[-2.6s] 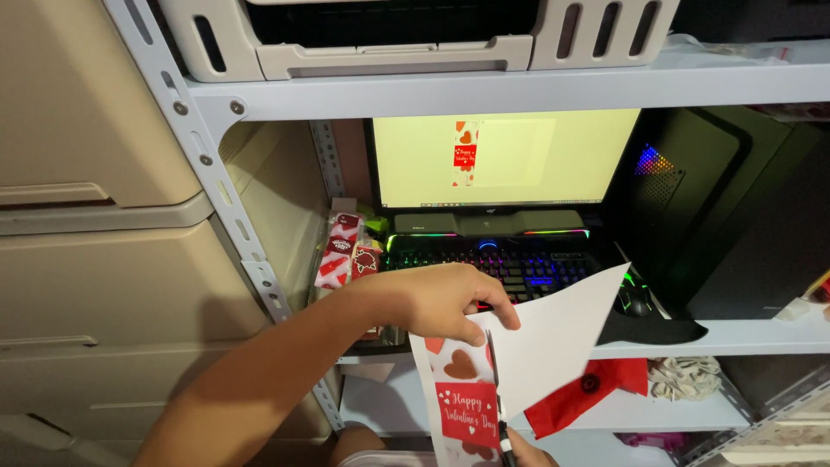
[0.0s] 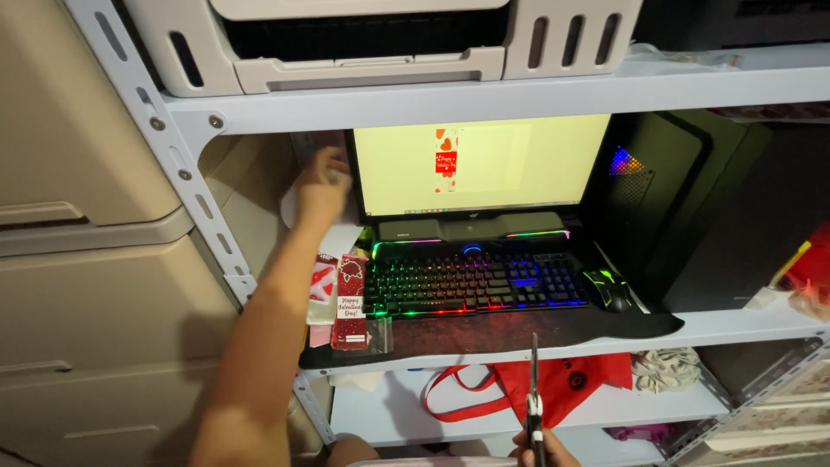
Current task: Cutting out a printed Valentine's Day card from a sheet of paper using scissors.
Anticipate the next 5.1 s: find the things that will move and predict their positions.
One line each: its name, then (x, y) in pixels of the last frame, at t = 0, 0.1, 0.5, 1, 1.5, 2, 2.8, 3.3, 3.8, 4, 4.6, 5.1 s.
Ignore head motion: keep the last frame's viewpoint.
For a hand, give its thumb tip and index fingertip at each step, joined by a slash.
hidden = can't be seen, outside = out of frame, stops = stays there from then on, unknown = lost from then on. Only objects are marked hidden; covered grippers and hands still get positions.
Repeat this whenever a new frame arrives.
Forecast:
printed Valentine's card with hearts: hidden (368, 211) (441, 311) (440, 363) (464, 365) (421, 299) (439, 291) (443, 292) stops
black and white scissors: hidden hidden (545, 356) (536, 333) (569, 335) (506, 401) (495, 413) stops
blank white paper sheet: (335, 233) (315, 206) stops
left hand: (337, 183)/(335, 153) (375, 196)/(375, 168) (423, 282)/(428, 246) (405, 356)/(409, 334) (450, 400)/(468, 354) (432, 347)/(425, 297) (448, 350)/(445, 276) (449, 350)/(447, 277) (452, 350)/(450, 278) stops

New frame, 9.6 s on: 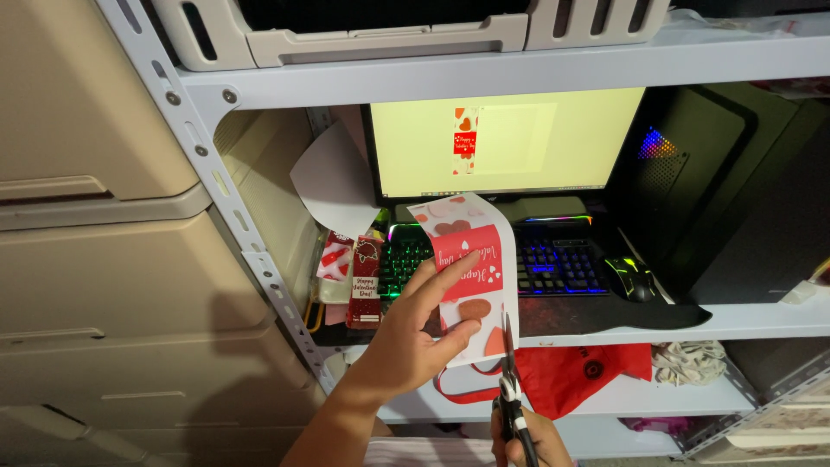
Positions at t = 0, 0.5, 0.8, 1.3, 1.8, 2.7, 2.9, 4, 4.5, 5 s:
printed Valentine's card with hearts: (469, 270) (468, 269) (468, 268) (470, 269) (475, 274) (476, 287) (475, 287) (479, 297) (489, 313) (487, 314)
left hand: (470, 326)/(479, 257) (470, 324)/(478, 258) (471, 325)/(478, 256) (473, 326)/(481, 259) (476, 331)/(486, 263) (487, 336)/(489, 266) (488, 334)/(488, 267) (480, 324)/(482, 260) (485, 340)/(494, 277) (485, 340)/(491, 276)

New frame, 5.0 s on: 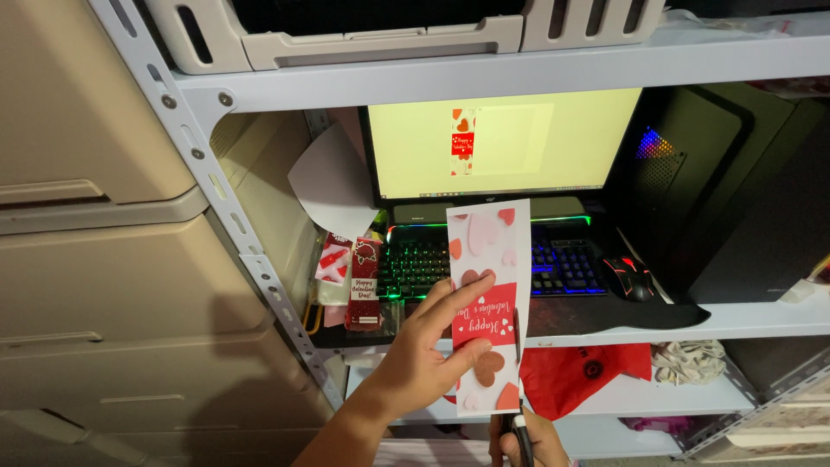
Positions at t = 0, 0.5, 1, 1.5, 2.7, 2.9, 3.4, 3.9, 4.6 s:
printed Valentine's card with hearts: (485, 315) (488, 325) (493, 331) (493, 334) (496, 348) (494, 348) (490, 356) stops
black and white scissors: (519, 396) (517, 398) (524, 400) (526, 388) (528, 383) (526, 383) (523, 364) (526, 358) (524, 357)
left hand: (484, 342)/(489, 278) (490, 339)/(492, 285) (497, 344)/(498, 290) (497, 345)/(497, 287) (500, 359)/(500, 303) (499, 361)/(499, 304) (493, 344)/(495, 294) (497, 349)/(502, 299) (496, 348)/(500, 301)
right hand: (508, 439)/(491, 440) (494, 433)/(492, 448) (493, 428)/(497, 452) (494, 433)/(484, 433) (494, 433)/(498, 410) (499, 431)/(498, 401) (488, 427)/(485, 391) (490, 434)/(502, 408) (488, 434)/(487, 407)

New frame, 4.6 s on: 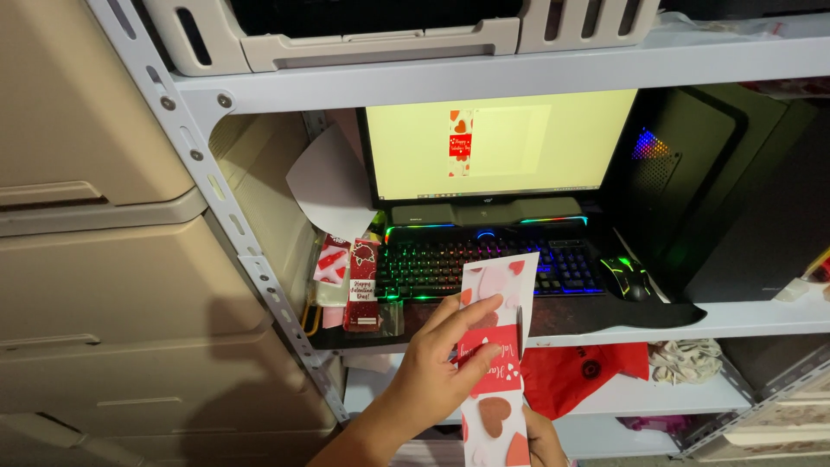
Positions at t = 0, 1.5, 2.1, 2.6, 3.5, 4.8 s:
printed Valentine's card with hearts: (490, 359) (494, 381) (486, 383) (488, 394) (481, 380) (464, 341)
black and white scissors: (521, 355) (526, 363) (520, 375) (520, 357) (511, 346) (613, 318)
left hand: (493, 346)/(497, 300) (498, 369)/(500, 319) (494, 361)/(492, 308) (493, 361)/(496, 315) (485, 350)/(488, 303) (504, 413)/(496, 383)
right hand: (485, 432)/(485, 406) (494, 430)/(490, 389) (483, 427)/(480, 391) (484, 434)/(502, 387) (477, 398)/(467, 368) (532, 332)/(536, 338)

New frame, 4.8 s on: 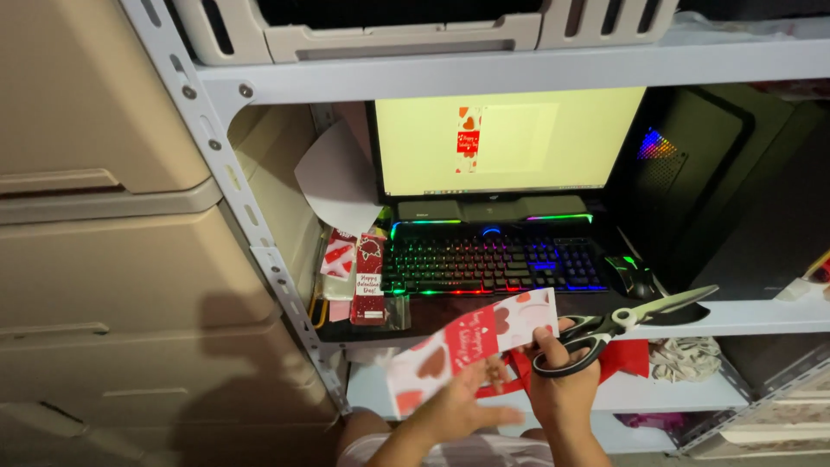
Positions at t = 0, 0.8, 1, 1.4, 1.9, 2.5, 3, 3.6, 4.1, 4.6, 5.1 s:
printed Valentine's card with hearts: (472, 341) (414, 316) (414, 322) (413, 329) stops
black and white scissors: (622, 319) (512, 375) (510, 381) stops
left hand: (512, 413)/(504, 383) (460, 325)/(453, 309) (460, 328)/(458, 311) (467, 332)/(465, 300) (468, 331)/(459, 288) (466, 332)/(456, 291) (466, 334)/(455, 296) (467, 332)/(455, 292) (469, 332)/(458, 289) (468, 334)/(457, 291) (470, 336)/(460, 298)
right hand: (540, 333)/(545, 338) (498, 422)/(480, 407) (502, 434)/(479, 413) (510, 440)/(483, 423) (511, 436)/(484, 426) stops

